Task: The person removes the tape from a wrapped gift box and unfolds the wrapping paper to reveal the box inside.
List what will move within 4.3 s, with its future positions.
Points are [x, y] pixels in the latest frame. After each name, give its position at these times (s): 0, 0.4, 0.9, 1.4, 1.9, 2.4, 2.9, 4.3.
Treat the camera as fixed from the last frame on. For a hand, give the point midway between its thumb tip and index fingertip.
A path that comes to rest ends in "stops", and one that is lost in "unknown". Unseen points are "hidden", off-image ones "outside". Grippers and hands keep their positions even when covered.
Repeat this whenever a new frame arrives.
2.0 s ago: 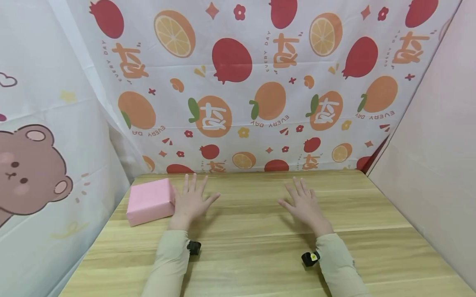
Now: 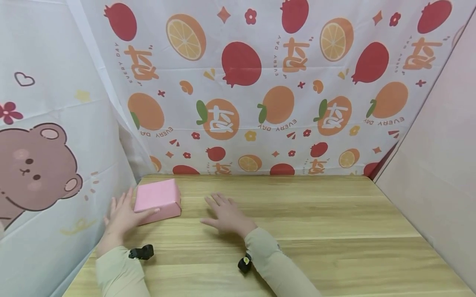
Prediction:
gift box: [158, 200] [158, 199] [158, 200] [160, 200] [167, 198] [181, 197] [192, 197] [232, 197]
pink wrapping paper: [158, 196] [158, 196] [158, 197] [160, 197] [167, 195] [181, 194] [192, 194] [232, 194]
left hand: [131, 196] [131, 203] [133, 202] [135, 202] [144, 201] [157, 198] [168, 198] [207, 200]
right hand: [190, 209] [170, 205] [157, 208] [159, 208] [166, 209] unknown

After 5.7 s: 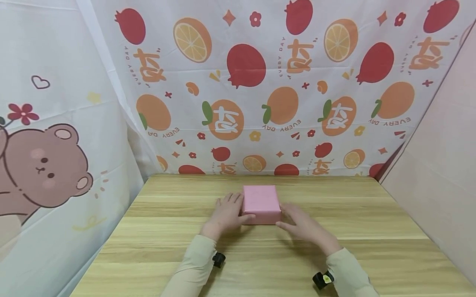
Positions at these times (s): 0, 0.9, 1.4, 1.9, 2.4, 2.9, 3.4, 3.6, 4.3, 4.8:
gift box: [261, 204] [261, 204] [261, 204] [260, 202] [261, 197] [262, 194] [264, 191] [264, 192] [264, 198] [265, 201]
pink wrapping paper: [261, 200] [261, 201] [261, 201] [260, 199] [261, 197] [262, 194] [264, 191] [264, 192] [264, 198] [265, 201]
left hand: [236, 204] [231, 192] [233, 196] [233, 193] [234, 188] [234, 188] [235, 193] [235, 196] [235, 203] [234, 207]
right hand: [265, 214] [266, 194] [264, 197] [263, 195] [265, 192] [268, 191] [269, 195] [269, 198] [268, 212] [271, 216]

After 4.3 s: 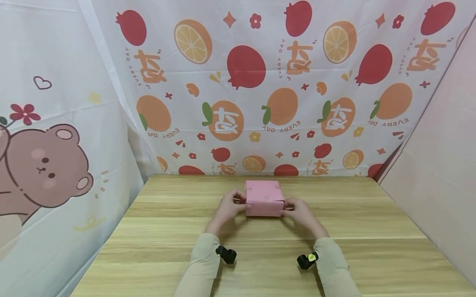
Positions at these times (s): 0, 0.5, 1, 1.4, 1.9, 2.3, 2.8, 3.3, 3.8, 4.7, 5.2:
right hand: [268, 212] [271, 216] [281, 200] [275, 184] [264, 189] [265, 192] [268, 192] [274, 193] [277, 194] [284, 196] [285, 191]

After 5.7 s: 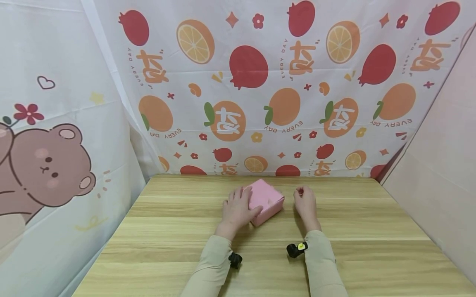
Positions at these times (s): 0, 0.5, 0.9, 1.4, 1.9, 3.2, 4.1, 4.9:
right hand: [285, 191] [282, 191] [279, 190] [266, 192] [259, 197] [266, 195] [270, 197] [270, 190]

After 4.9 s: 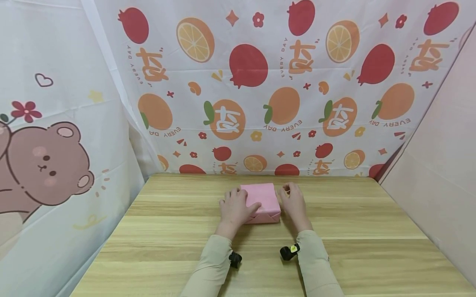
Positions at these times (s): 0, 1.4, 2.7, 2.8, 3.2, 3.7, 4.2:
left hand: [241, 201] [233, 197] [234, 196] [234, 196] [234, 196] [234, 196] [236, 192]

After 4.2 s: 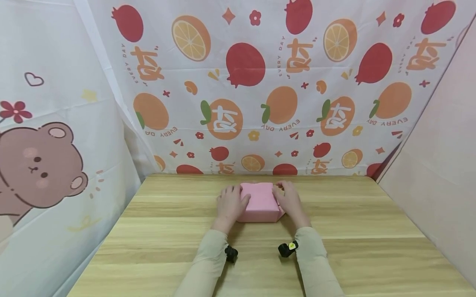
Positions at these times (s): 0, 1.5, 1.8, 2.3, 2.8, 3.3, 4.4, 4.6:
pink wrapping paper: [260, 202] [259, 202] [260, 204] [259, 215] [261, 225] [261, 229] [262, 234] [262, 234]
left hand: [234, 192] [239, 186] [240, 190] [237, 203] [235, 220] [235, 253] [244, 259] [240, 256]
right hand: [262, 187] [255, 184] [257, 187] [261, 202] [269, 221] [274, 251] [256, 254] [261, 251]

